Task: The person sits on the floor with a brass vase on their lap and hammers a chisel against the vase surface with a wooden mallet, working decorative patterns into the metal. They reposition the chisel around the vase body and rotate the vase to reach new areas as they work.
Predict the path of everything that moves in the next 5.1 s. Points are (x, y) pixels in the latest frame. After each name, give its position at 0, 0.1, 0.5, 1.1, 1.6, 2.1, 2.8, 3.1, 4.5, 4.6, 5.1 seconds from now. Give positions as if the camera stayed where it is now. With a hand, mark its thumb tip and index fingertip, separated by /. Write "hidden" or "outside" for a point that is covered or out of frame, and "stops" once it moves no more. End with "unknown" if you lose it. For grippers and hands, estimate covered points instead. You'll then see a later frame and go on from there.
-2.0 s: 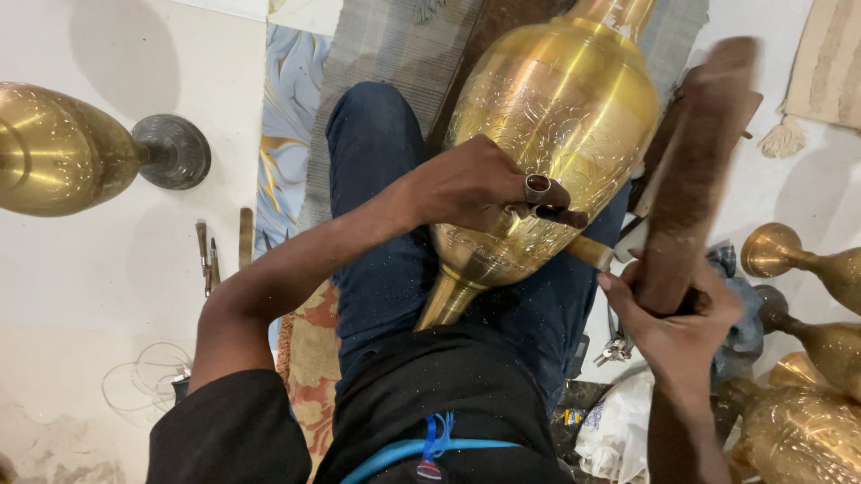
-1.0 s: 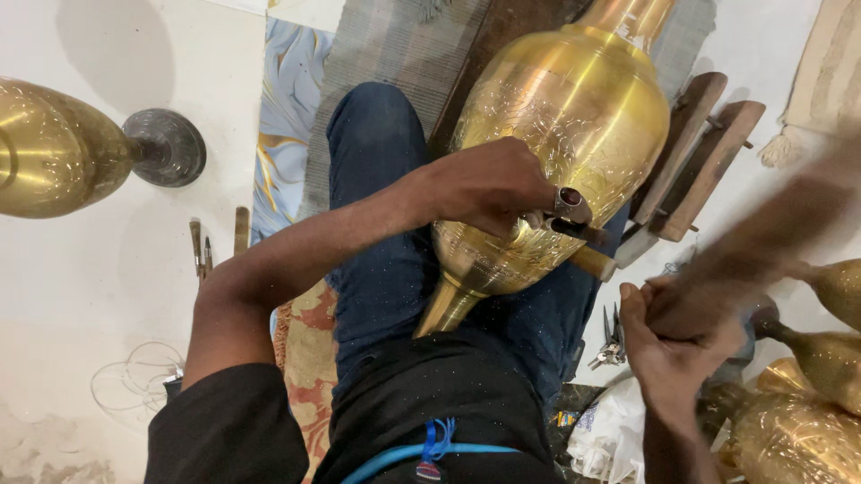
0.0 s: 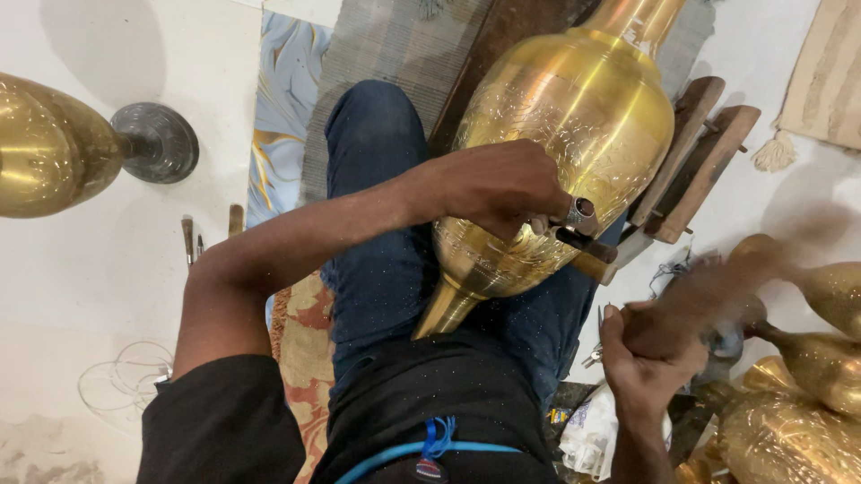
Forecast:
wooden mallet stick: (720, 289) (645, 253) (637, 244) (721, 288) (643, 247) (757, 314) (717, 288) (629, 238) (637, 252) (678, 270) (626, 245)
dark metal chisel: (581, 243) (579, 242) (576, 241) (579, 242) (577, 242) (575, 240) (573, 242) (567, 236) (582, 205) (591, 172) (564, 217)
left hand: (524, 217)/(541, 213) (532, 218)/(555, 218) (517, 220)/(534, 212) (521, 205)/(541, 213) (523, 212)/(555, 215) (518, 208)/(569, 219) (514, 206)/(563, 217) (512, 209)/(532, 206) (532, 199)/(572, 201) (565, 195)/(598, 162) (524, 203)/(579, 205)
right hand: (613, 311)/(641, 304) (608, 320)/(632, 308) (604, 313)/(629, 308) (604, 313)/(629, 311) (601, 308)/(623, 308) (606, 303)/(627, 303) (599, 305)/(618, 307) (594, 310)/(616, 307) (578, 312)/(600, 309) (568, 313)/(592, 308) (557, 311)/(580, 299)

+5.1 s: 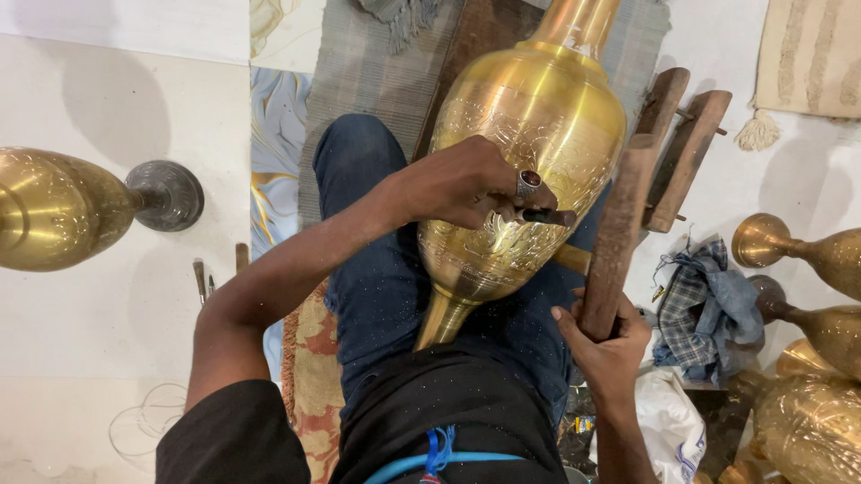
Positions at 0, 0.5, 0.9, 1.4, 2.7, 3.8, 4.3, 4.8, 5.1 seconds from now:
wooden mallet stick: (616, 238) (590, 237) (589, 225) (581, 213) (631, 209) (608, 240) (599, 265) (727, 368) (639, 306)
dark metal chisel: (543, 216) (530, 213) (532, 212) (527, 209) (530, 205) (552, 162) (554, 237) (570, 257) (574, 264)
left hand: (505, 208)/(553, 202) (490, 209)/(531, 208) (485, 208)/(545, 197) (480, 203)/(524, 201) (483, 199)/(542, 189) (523, 171)/(566, 156) (519, 212)/(563, 229) (527, 223)/(567, 244) (532, 220)/(533, 226)
right hand: (558, 312)/(580, 297) (600, 294)/(619, 287) (611, 285)/(630, 272) (598, 285)/(620, 274) (595, 264)/(616, 254) (546, 306)/(565, 294) (544, 320)/(561, 314) (585, 316)/(609, 316) (591, 328)/(605, 330)

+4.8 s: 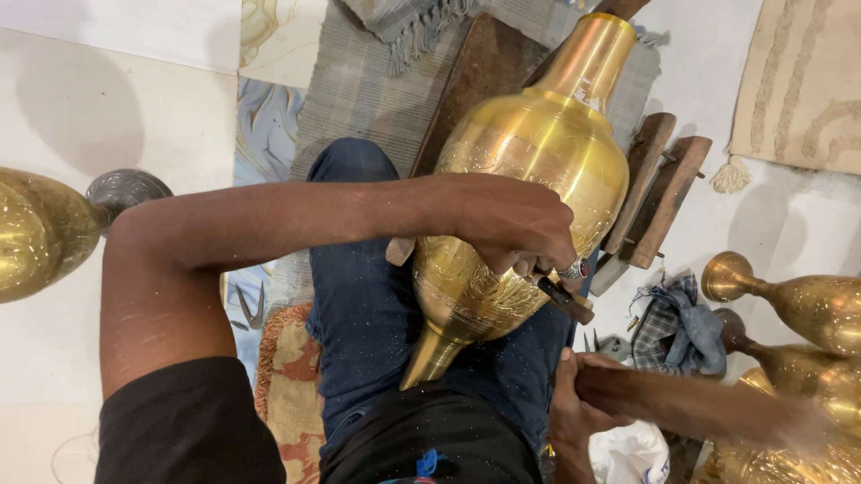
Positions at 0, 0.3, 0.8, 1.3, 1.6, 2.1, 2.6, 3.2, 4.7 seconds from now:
wooden mallet stick: (700, 407) (619, 340) (627, 336) (645, 345) (715, 395) (707, 424) (711, 413) (626, 332) (607, 344)
dark metal chisel: (562, 298) (564, 303) (565, 303) (565, 304) (566, 304) (567, 304) (567, 303) (570, 299) (384, 222)
left hand: (521, 261)/(561, 286) (524, 255)/(526, 263) (522, 257)/(549, 270) (525, 262)/(534, 267) (521, 260)/(528, 259) (530, 256)/(536, 264) (521, 258)/(526, 254) (520, 265)/(531, 258) (409, 247)/(390, 209)
right hand: (568, 347)/(590, 349) (572, 358)/(585, 362) (565, 357)/(591, 354) (564, 352)/(592, 347) (573, 359)/(596, 362) (568, 367)/(607, 370) (574, 362)/(591, 370) (569, 351)/(589, 353) outside

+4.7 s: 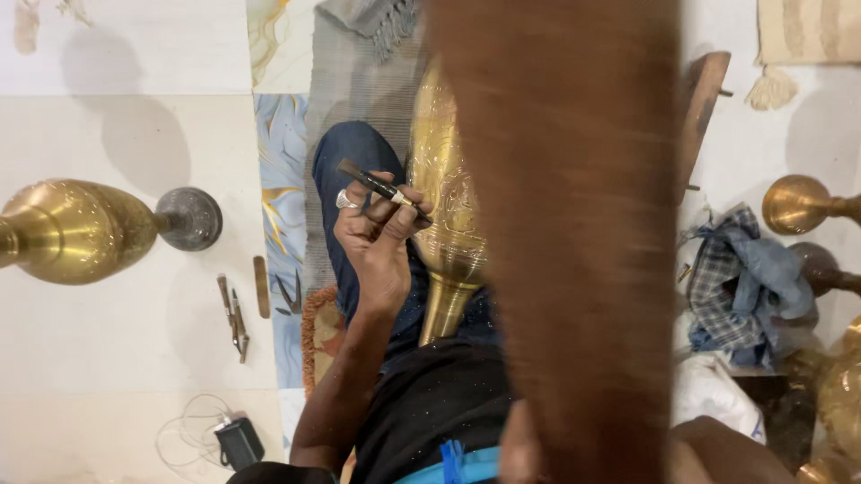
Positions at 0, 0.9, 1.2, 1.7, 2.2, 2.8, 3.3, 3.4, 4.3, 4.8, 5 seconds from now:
wooden mallet stick: (565, 229) (580, 228) (595, 164) (517, 158) (496, 148) (508, 134) (498, 146) (587, 123) (538, 151) (670, 201) (672, 193)
dark metal chisel: (381, 187) (507, 192) (505, 192) (489, 195) (484, 196) (491, 192) (485, 195) (499, 189) (500, 183) (554, 181) (566, 202)
left hand: (408, 207)/(386, 176) (466, 185)/(511, 173) (462, 185)/(506, 176) (458, 192)/(497, 177) (460, 194)/(500, 177) (456, 187)/(500, 172) (459, 195)/(494, 177) (458, 192)/(498, 173) (467, 179)/(503, 164) (504, 201)/(543, 172) (513, 206)/(543, 193)
right hand: outside/(530, 467) (551, 302)/(573, 289) (582, 269)/(610, 242) (601, 246)/(615, 214) (585, 239)/(605, 207) (585, 237)/(605, 204) (580, 239)/(597, 202) (581, 232)/(605, 205) (607, 237)/(625, 208) (594, 284)/(613, 272) (612, 284)/(634, 263)

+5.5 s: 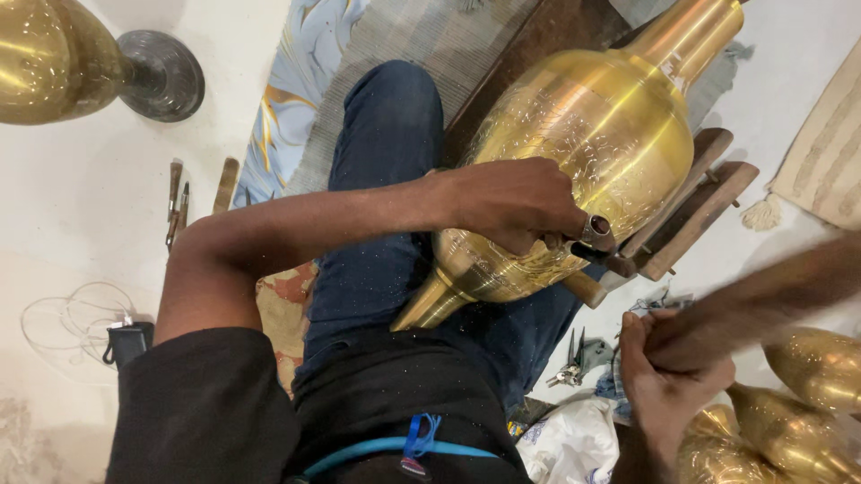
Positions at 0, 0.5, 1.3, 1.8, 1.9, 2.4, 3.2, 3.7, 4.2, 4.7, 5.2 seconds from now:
wooden mallet stick: (760, 302) (725, 302) (730, 354) (660, 312) (703, 418) (706, 421) (713, 302) (688, 255) (629, 236) (602, 231) (598, 222)
dark metal chisel: (599, 257) (598, 267) (593, 277) (591, 284) (588, 282) (588, 291) (588, 253) (576, 245) (566, 240) (559, 236) (554, 233)
left hand: (541, 236)/(581, 237) (542, 244)/(587, 244) (539, 247)/(555, 240) (540, 245)/(555, 245) (548, 244)/(570, 251) (545, 243)/(554, 237) (533, 233)/(578, 237) (514, 223)/(590, 231) (511, 225)/(556, 229) (512, 222)/(561, 228) (504, 220)/(531, 221)
right hand: (633, 319)/(653, 324) (616, 321)/(636, 334) (597, 342)/(616, 343) (585, 339)/(611, 342) (589, 343)/(620, 348) (575, 346)/(599, 345) (586, 335)/(612, 330) (613, 314)/(636, 311) (607, 308)/(632, 302) (609, 304)/(637, 293) (608, 301)/(634, 295)

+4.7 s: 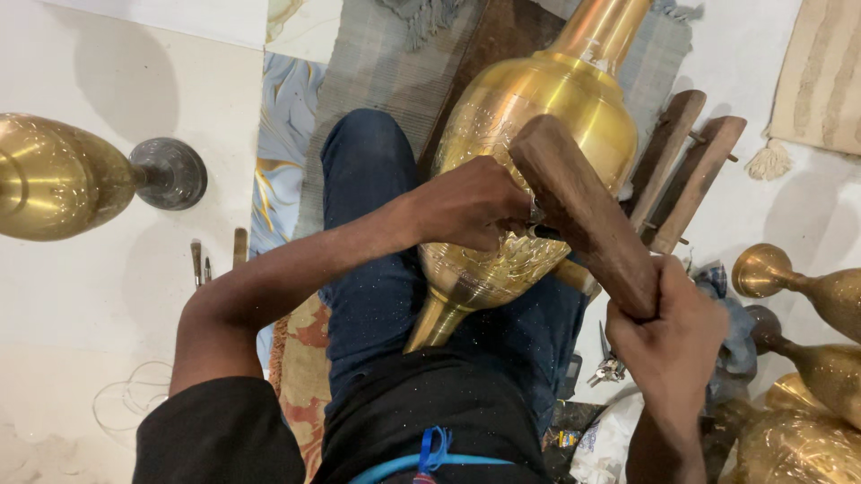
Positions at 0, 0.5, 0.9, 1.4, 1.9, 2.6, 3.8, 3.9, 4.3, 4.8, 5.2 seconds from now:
wooden mallet stick: (587, 218) (581, 209) (596, 218) (584, 210) (583, 217) (577, 212) (565, 201) (605, 201) (571, 202) (565, 201) (692, 177)
dark metal chisel: (545, 231) (541, 230) (544, 231) (541, 228) (540, 230) (537, 228) (531, 224) (544, 224) (532, 219) (526, 219) (543, 217)
left hand: (497, 228)/(544, 224) (491, 229)/(516, 223) (496, 233)/(541, 223) (491, 231)/(537, 222) (495, 232)/(545, 220) (493, 228)/(554, 216) (491, 226)/(550, 208) (494, 224)/(556, 206) (491, 224)/(546, 205) (488, 221)/(551, 199) (492, 211)/(557, 195)
right hand: (611, 287)/(636, 271) (611, 285)/(634, 273) (615, 292)/(641, 283) (608, 284)/(632, 271) (611, 283)/(633, 276) (608, 283)/(631, 265) (602, 278)/(623, 258) (609, 274)/(634, 260) (609, 278)/(633, 258) (605, 272)/(626, 248) (618, 260)/(642, 257)

